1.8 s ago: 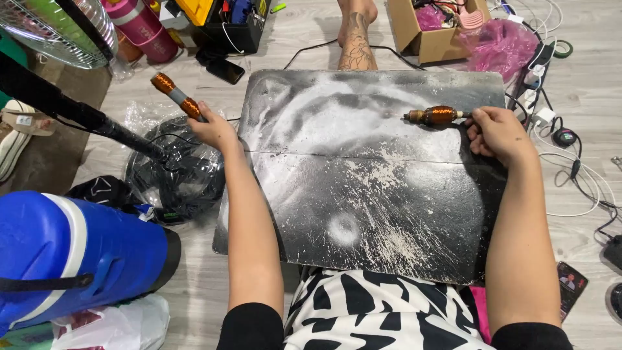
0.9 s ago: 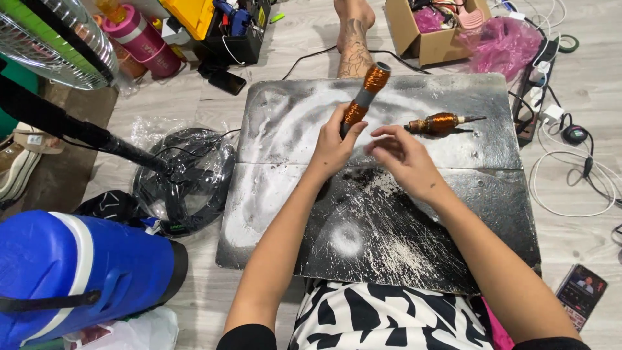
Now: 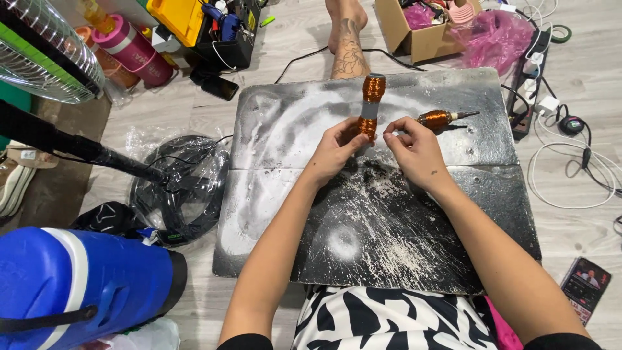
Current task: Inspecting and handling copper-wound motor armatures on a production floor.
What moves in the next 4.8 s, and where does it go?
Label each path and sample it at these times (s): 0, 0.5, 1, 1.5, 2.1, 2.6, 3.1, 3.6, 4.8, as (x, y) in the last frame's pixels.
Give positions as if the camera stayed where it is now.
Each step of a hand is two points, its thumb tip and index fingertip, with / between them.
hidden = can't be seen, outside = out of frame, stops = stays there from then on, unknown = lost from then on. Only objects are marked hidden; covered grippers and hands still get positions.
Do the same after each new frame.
gray tube with two copper wire coils: (369, 111) (368, 116) (345, 112) (346, 110) (358, 118) (344, 104) (352, 117) (366, 134) (368, 174)
left hand: (369, 137)/(372, 121) (375, 141)/(380, 126) (363, 123)/(363, 116) (372, 130)/(368, 118) (375, 138)/(374, 123) (363, 121)/(353, 108) (348, 140)/(341, 122) (358, 154)/(369, 128) (348, 170)/(372, 157)
right hand: (389, 136)/(386, 133) (388, 134)/(383, 134) (370, 154)/(359, 164) (409, 144)/(402, 155) (395, 121)/(382, 124) (363, 152)/(354, 156) (380, 147)/(375, 142) (382, 138)/(378, 137) (401, 123)/(402, 120)

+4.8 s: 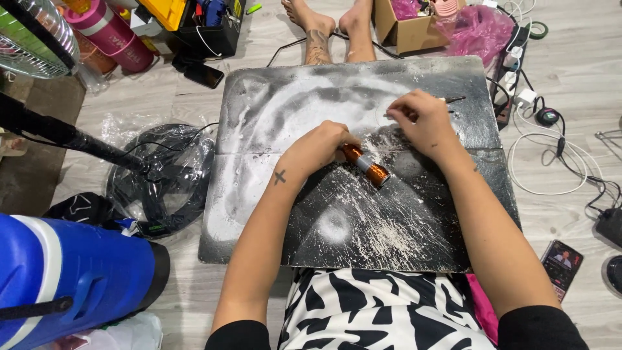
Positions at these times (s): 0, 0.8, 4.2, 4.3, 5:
left hand: (341, 158)/(364, 145) (336, 162)/(355, 137) (237, 145)/(238, 139) (235, 145)/(236, 140) (248, 135)/(252, 127)
right hand: (392, 112)/(393, 109) (416, 94)/(415, 94) unknown

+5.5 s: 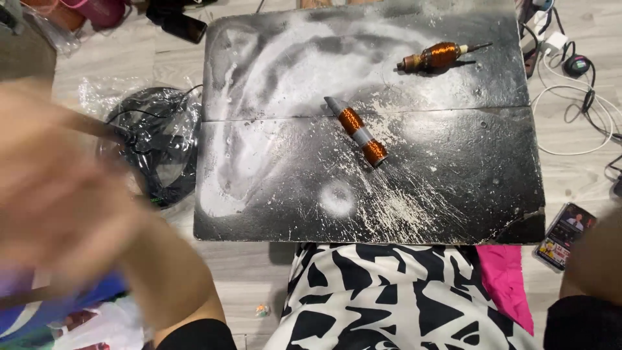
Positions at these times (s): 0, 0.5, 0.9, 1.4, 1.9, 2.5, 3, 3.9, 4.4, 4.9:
gray tube with two copper wire coils: (358, 132) (355, 137) (351, 103) (299, 52) (321, 64) (330, 71) (310, 66) (302, 56) (280, 52) (298, 56)
left hand: (239, 111)/(244, 104) (342, 140)/(360, 126) (333, 107)/(348, 91) (316, 63)/(306, 40) (335, 78)/(328, 53) (340, 86)/(342, 58) (320, 83)/(319, 47) (309, 73)/(308, 41) (290, 68)/(286, 35) (311, 71)/(301, 39)
right hand: (498, 25)/outside (361, 111)/(348, 101) (363, 100)/(358, 99) (348, 107)/(342, 102) (356, 91)/(349, 89) (364, 74)/(359, 76) (354, 110)/(342, 104) (370, 91)/(358, 95) (366, 94)/(372, 97) (341, 105)/(333, 76)

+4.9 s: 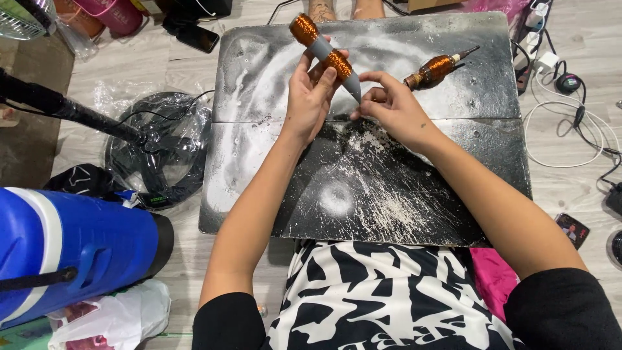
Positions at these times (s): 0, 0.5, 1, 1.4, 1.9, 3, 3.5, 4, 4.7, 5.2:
gray tube with two copper wire coils: (326, 54) (316, 53) (345, 63) (353, 69) (335, 61) (334, 56) (348, 65) (339, 57) (349, 67) (349, 68)
left hand: (336, 71)/(328, 39) (330, 67)/(316, 37) (349, 82)/(344, 48) (361, 89)/(359, 47) (349, 75)/(332, 47) (350, 72)/(332, 37) (358, 85)/(352, 45) (354, 76)/(338, 41) (360, 86)/(354, 47) (361, 87)/(349, 46)
right hand: (363, 106)/(356, 78) (356, 113)/(349, 120) (393, 77)/(384, 75) (381, 80)/(373, 84) (355, 113)/(347, 113) (355, 119)/(349, 118) (389, 70)/(383, 74) (357, 123)/(349, 123) (370, 101)/(362, 101) (380, 97)/(370, 101)

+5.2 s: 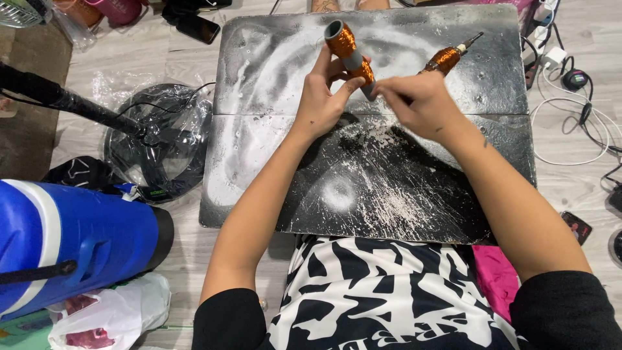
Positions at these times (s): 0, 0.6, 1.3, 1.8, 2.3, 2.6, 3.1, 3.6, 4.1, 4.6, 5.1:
gray tube with two copper wire coils: (352, 60) (347, 58) (361, 64) (362, 57) (355, 56) (353, 56) (360, 58) (367, 57) (355, 54) (345, 52) (339, 49)
copper-wound motor armature with shaft: (443, 60) (443, 60) (443, 60) (443, 60) (443, 60) (443, 60) (443, 60) (443, 60) (439, 67) (437, 72) (440, 58)
left hand: (365, 81)/(352, 38) (361, 74)/(346, 39) (367, 86)/(362, 42) (354, 75)/(368, 47) (356, 91)/(370, 47) (356, 74)/(370, 45) (362, 79)/(369, 64) (360, 76)/(373, 58) (366, 86)/(362, 56) (356, 84)/(351, 57) (346, 80)/(343, 57)
right hand: (383, 91)/(373, 95) (364, 111)/(358, 111) (399, 79)/(389, 80) (390, 83)/(381, 83) (383, 90)/(377, 91) (382, 94)/(374, 95) (385, 88)/(381, 89) (384, 87)/(386, 80) (401, 74)/(399, 72) (457, 88)/(469, 78) (468, 69)/(461, 77)

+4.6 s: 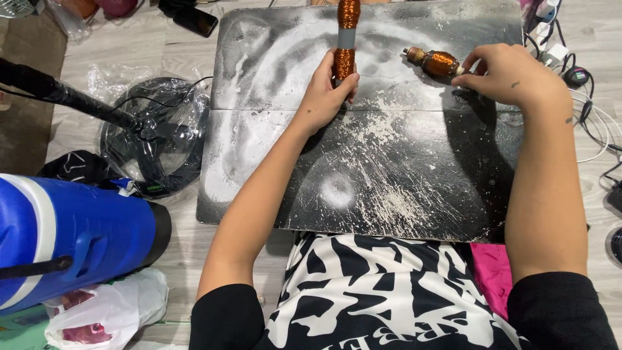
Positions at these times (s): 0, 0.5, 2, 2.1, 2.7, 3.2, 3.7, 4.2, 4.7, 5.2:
gray tube with two copper wire coils: (346, 43) (340, 40) (341, 37) (344, 38) (352, 47) (349, 50) (336, 41) (334, 42) (354, 59) (337, 49)
copper-wound motor armature with shaft: (440, 64) (444, 50) (463, 40) stops
left hand: (357, 76)/(352, 48) (346, 72)/(343, 48) (348, 79)/(351, 44) (355, 80)/(359, 45) (359, 73)/(371, 50) (371, 75)/(365, 42) (358, 66)/(351, 43) (357, 60)/(350, 47) (372, 84)/(370, 63) (362, 64)/(351, 54)
right hand: (460, 82)/(473, 71) (472, 61)/(464, 70) (371, 88)/(368, 67) (364, 90)/(364, 74) (384, 79)/(385, 78) (363, 91)/(360, 100) (384, 62)/(375, 67) (355, 114)/(346, 111) (394, 62)/(385, 65) (365, 102)/(358, 102)

